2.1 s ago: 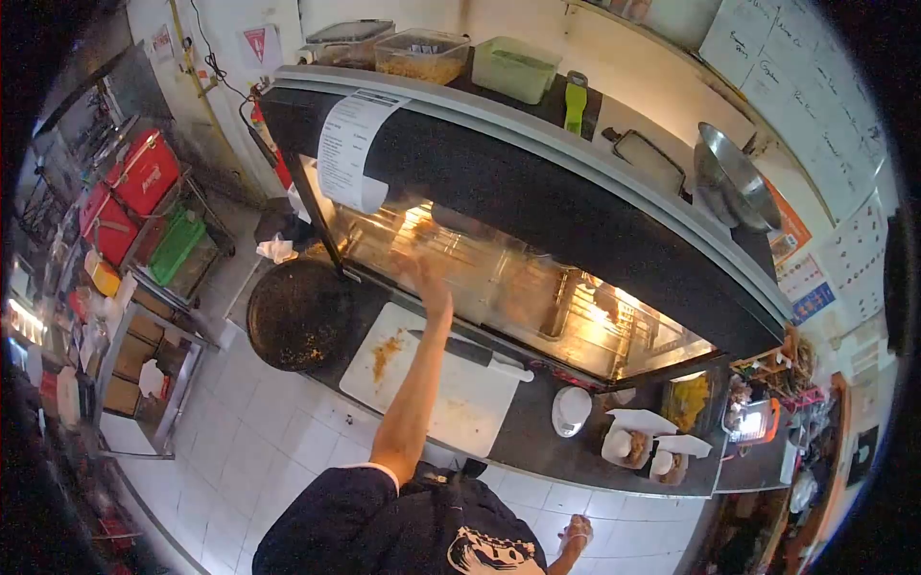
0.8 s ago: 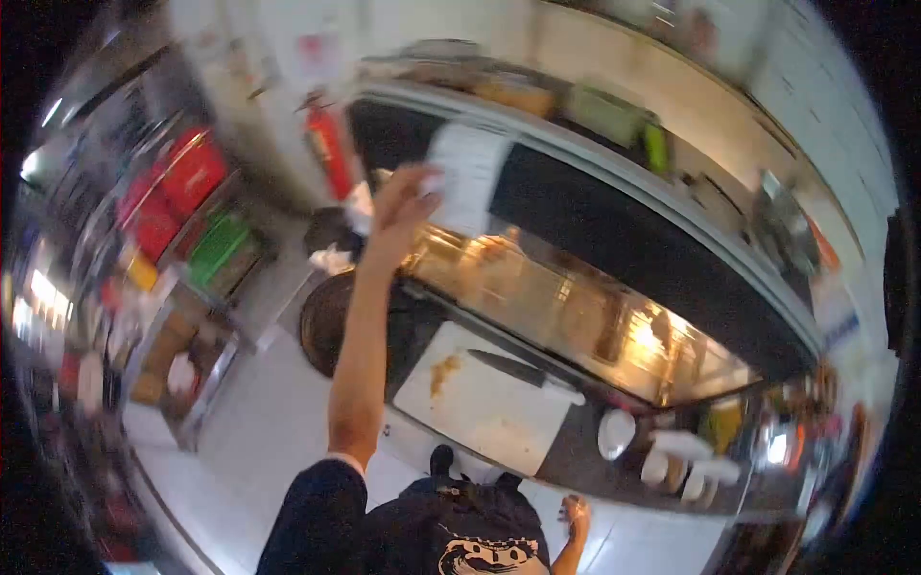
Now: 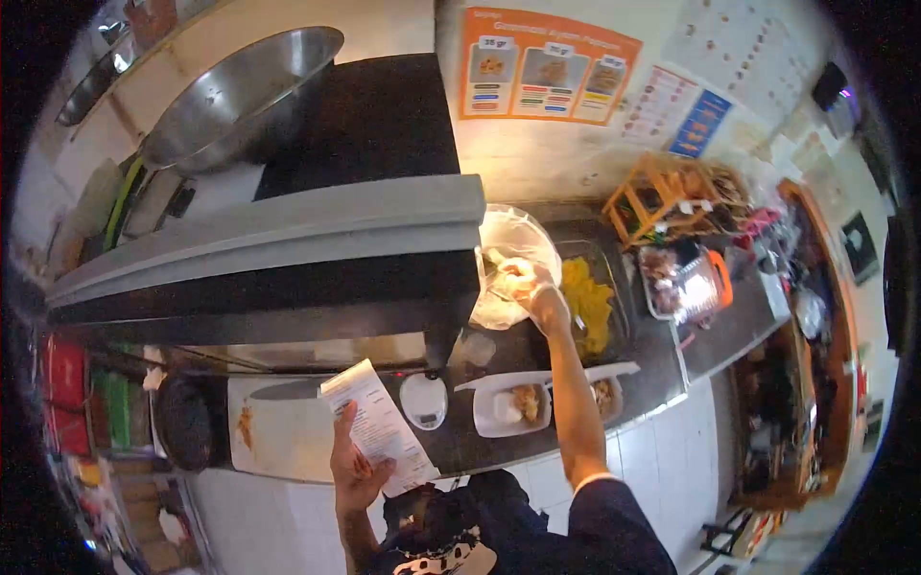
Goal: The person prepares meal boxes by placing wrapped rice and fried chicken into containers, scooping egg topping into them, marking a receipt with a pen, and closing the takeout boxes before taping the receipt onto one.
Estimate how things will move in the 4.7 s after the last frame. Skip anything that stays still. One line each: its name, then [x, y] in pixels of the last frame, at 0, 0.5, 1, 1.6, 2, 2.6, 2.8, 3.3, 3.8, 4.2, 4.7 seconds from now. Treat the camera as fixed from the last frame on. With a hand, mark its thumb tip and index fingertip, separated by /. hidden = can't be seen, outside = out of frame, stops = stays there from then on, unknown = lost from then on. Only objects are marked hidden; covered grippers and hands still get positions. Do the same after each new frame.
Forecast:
white paper receipt: [378, 428] [384, 430] [381, 451] [358, 495] [377, 488] [443, 474] [510, 448] [559, 442] [574, 453] [563, 469] [541, 480]
black mesh food cover: [593, 299] [593, 299] [593, 299] [593, 299] [593, 299] [593, 299] [593, 299] [580, 292] [614, 190] [571, 176] [571, 176]
green plastic scoop: hidden hidden hidden hidden hidden [571, 306] [571, 306] [571, 306] [571, 306] [558, 315] [597, 300]
small green and white sachet: hidden hidden hidden [562, 378] [538, 409] [490, 398] stops
small green and white sachet: hidden hidden hidden [572, 363] [547, 411] [562, 400] stops
left hand: [395, 455]/[355, 400] [411, 463]/[334, 423] [408, 486]/[331, 447] [379, 521]/[317, 483] [398, 512]/[341, 468] [469, 494]/[416, 462] [540, 471]/[481, 443] [587, 457]/[532, 440] [604, 466]/[547, 457] [589, 479]/[532, 477] [565, 489]/[510, 490]
right hand: [516, 282]/[519, 269] [515, 286]/[519, 271] [531, 286]/[536, 267] [559, 341]/[557, 341] [540, 413]/[541, 406] [642, 364]/[638, 366] [626, 364]/[614, 366] [627, 352]/[624, 353] [695, 211]/[686, 201] [568, 326]/[574, 318] [608, 303]/[609, 303]

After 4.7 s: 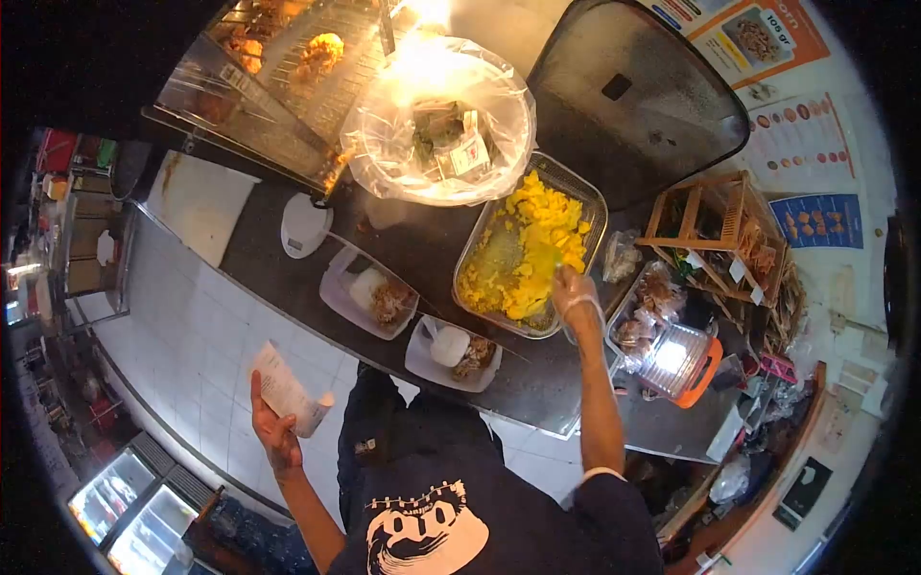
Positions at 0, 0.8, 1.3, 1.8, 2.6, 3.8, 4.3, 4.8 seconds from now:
white paper receipt: [289, 390] [277, 395] [277, 401] [273, 410] [276, 374] [274, 380] [287, 385] [283, 397]
green plastic scoop: [543, 260] [489, 290] [495, 304] [465, 292] [499, 370] [470, 298] [462, 276] [457, 287]
left hand: [296, 421]/[259, 371] [284, 427]/[246, 377] [286, 431]/[247, 384] [284, 439]/[243, 394] [280, 408]/[255, 347] [276, 411]/[249, 356] [294, 414]/[259, 367] [291, 426]/[256, 379]
right hand: [556, 276]/[559, 277] [510, 303]/[506, 307] [513, 322]/[518, 324] [474, 307]/[483, 313] [517, 396]/[512, 390] [489, 313]/[493, 312] [465, 303]/[476, 305] [473, 314]/[477, 309]

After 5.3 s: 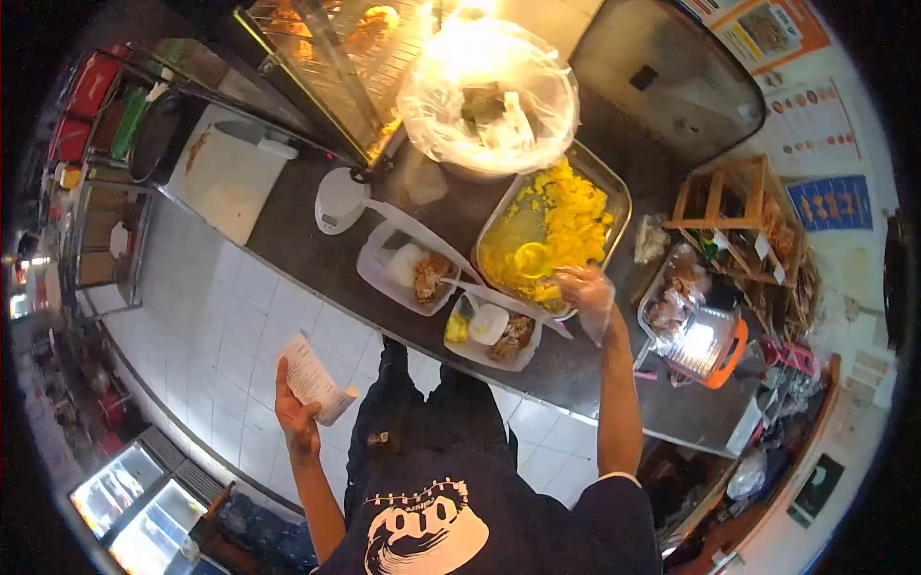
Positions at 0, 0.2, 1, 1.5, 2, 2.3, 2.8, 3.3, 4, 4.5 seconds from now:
white paper receipt: [315, 379] [314, 366] [290, 375] [347, 374] [366, 365] [359, 364] [351, 361] [347, 361] [346, 369] [344, 372]
green plastic scoop: [534, 260] [567, 311] [583, 339] [590, 285] [594, 285] [594, 282] [585, 280] [559, 277] [538, 296] [542, 284]
left hand: [322, 409]/[289, 357] [315, 398]/[289, 340] [286, 403]/[271, 343] [348, 399]/[323, 349] [368, 388]/[340, 340] [362, 389]/[335, 340] [350, 384]/[325, 337] [348, 386]/[322, 339] [350, 390]/[318, 349] [351, 394]/[318, 351]
right hand: [562, 281]/[552, 281] [565, 352]/[562, 345] [572, 375]/[572, 366] [593, 309]/[600, 302] [591, 317]/[598, 312] [588, 313]/[598, 304] [598, 309]/[581, 320] [567, 309]/[566, 297] [555, 316]/[559, 317] [560, 288]/[558, 291]

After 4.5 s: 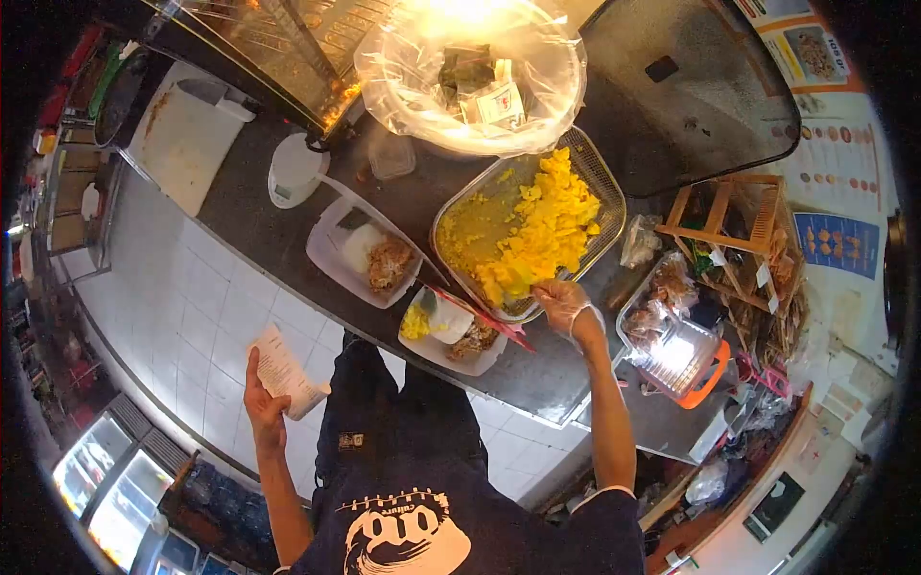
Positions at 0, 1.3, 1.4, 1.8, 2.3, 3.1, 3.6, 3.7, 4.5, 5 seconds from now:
white paper receipt: [286, 374] [285, 376] [287, 375] [287, 377] [284, 382] [269, 384] [267, 379] [267, 380] [270, 388] [260, 379]
green plastic scoop: [515, 285] [475, 261] [487, 242] [454, 235] [470, 238] [466, 237] [460, 245] [455, 245] [454, 240] [512, 253]
left hand: [293, 401]/[259, 348] [293, 404]/[259, 353] [292, 404]/[259, 353] [293, 407]/[259, 355] [291, 410]/[259, 360] [277, 413]/[244, 364] [273, 409]/[239, 357] [274, 411]/[241, 358] [280, 416]/[244, 364] [265, 407]/[234, 356]
right hand: [536, 293]/[533, 294] [480, 293]/[488, 286] [491, 280]/[498, 274] [466, 269]/[470, 263] [498, 258]/[496, 251] [490, 258]/[483, 252] [476, 268]/[477, 259] [476, 264]/[474, 252] [454, 243]/[479, 257] [527, 257]/[530, 281]

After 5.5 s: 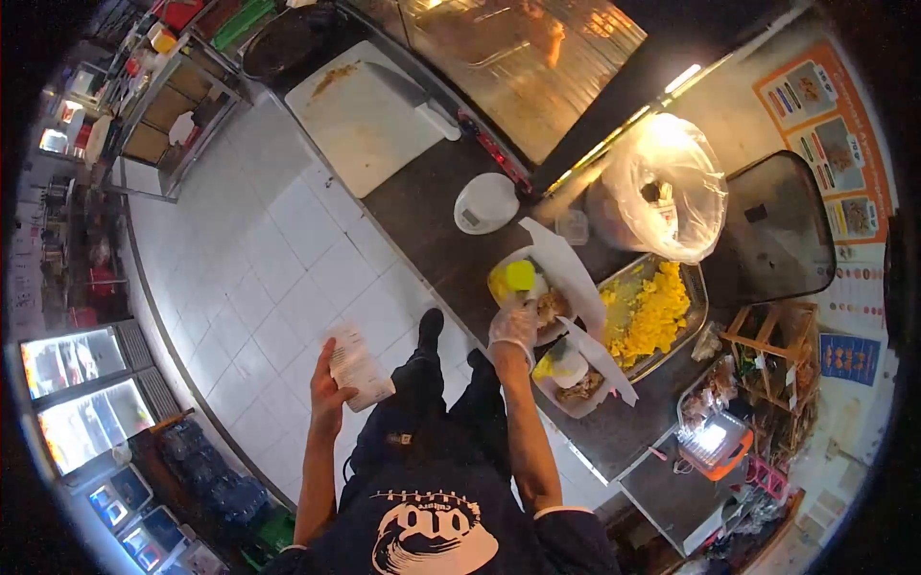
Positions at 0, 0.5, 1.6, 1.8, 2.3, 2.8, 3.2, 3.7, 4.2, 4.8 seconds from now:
white paper receipt: [357, 367] [349, 359] [528, 355] [527, 357] [490, 355] [476, 346] [563, 339] [679, 497] [642, 416] [642, 416]
black mesh food cover: [766, 227] [766, 227] [766, 227] [766, 227] [766, 227] [764, 279] [678, 294] stops
green plastic scoop: [520, 276] [583, 301] [657, 303] stops
metal tray of scrambled egg: [648, 313] [648, 313] [654, 291] [661, 282] [674, 289] stops
left hand: [356, 397]/[337, 340] [343, 383]/[328, 328] [529, 393]/[513, 323] [528, 392]/[514, 325] [486, 389]/[473, 320] [472, 379]/[463, 307] [561, 375]/[569, 290] [657, 511]/[700, 493] [639, 471]/[658, 454] [567, 515]/[571, 472]
right hand: [503, 320]/[509, 310] [560, 346]/[565, 336] [665, 357]/[661, 356] [671, 342]/[666, 340] [819, 336]/[797, 301] [794, 361]/[794, 351] [662, 380]/[656, 373] [596, 527]/[596, 519] [625, 522]/[622, 517] [648, 456]/[654, 436]

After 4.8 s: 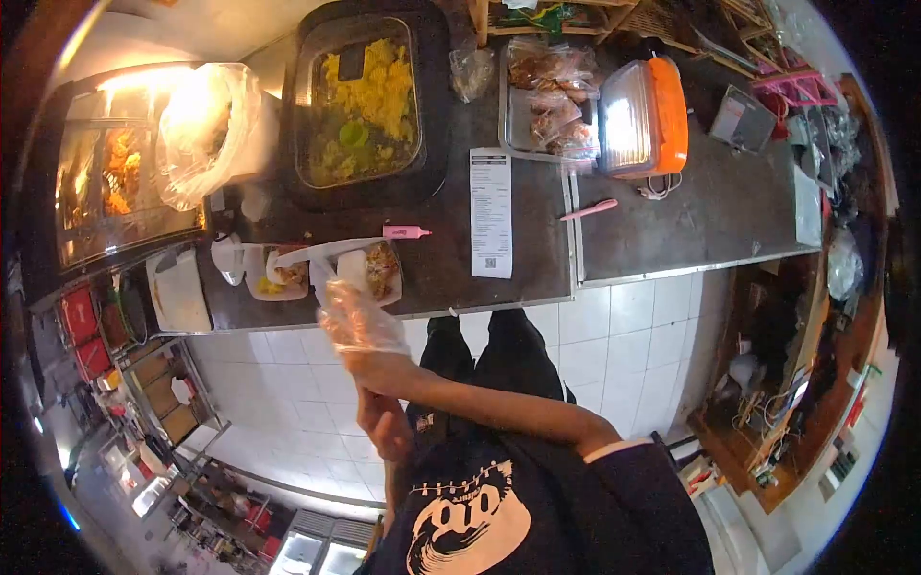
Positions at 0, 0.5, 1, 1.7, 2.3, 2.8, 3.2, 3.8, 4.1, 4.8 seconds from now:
pink pen: [589, 210] [589, 210] [589, 210] [589, 210] [589, 210] [589, 210] [589, 210] [589, 210] [589, 210] [546, 243]
clear packet of brown sauce: hidden hidden hidden [574, 134] [573, 98] [545, 143] [426, 322] [248, 305] [266, 281] [291, 270]
clear packet of brown sauce: hidden hidden hidden [579, 135] [586, 87] [617, 119] [473, 284] [350, 290] stops
left hand: [387, 425]/[352, 379] [160, 372]/[156, 347] [197, 276]/[195, 268] [544, 310]/[534, 298] [566, 204]/[553, 189] [547, 135]/[539, 127] [385, 349]/[394, 338] [223, 321]/[230, 315] [251, 296]/[251, 286] [475, 253]/[474, 218]
right hand: [328, 321]/[337, 285] [260, 417]/[238, 399] [535, 381]/[536, 374] [590, 147]/[588, 137] [597, 71]/[591, 76] [643, 110]/[632, 113] [451, 277]/[460, 278] [522, 295]/[521, 283] [583, 311]/[583, 299] [529, 240]/[532, 237]

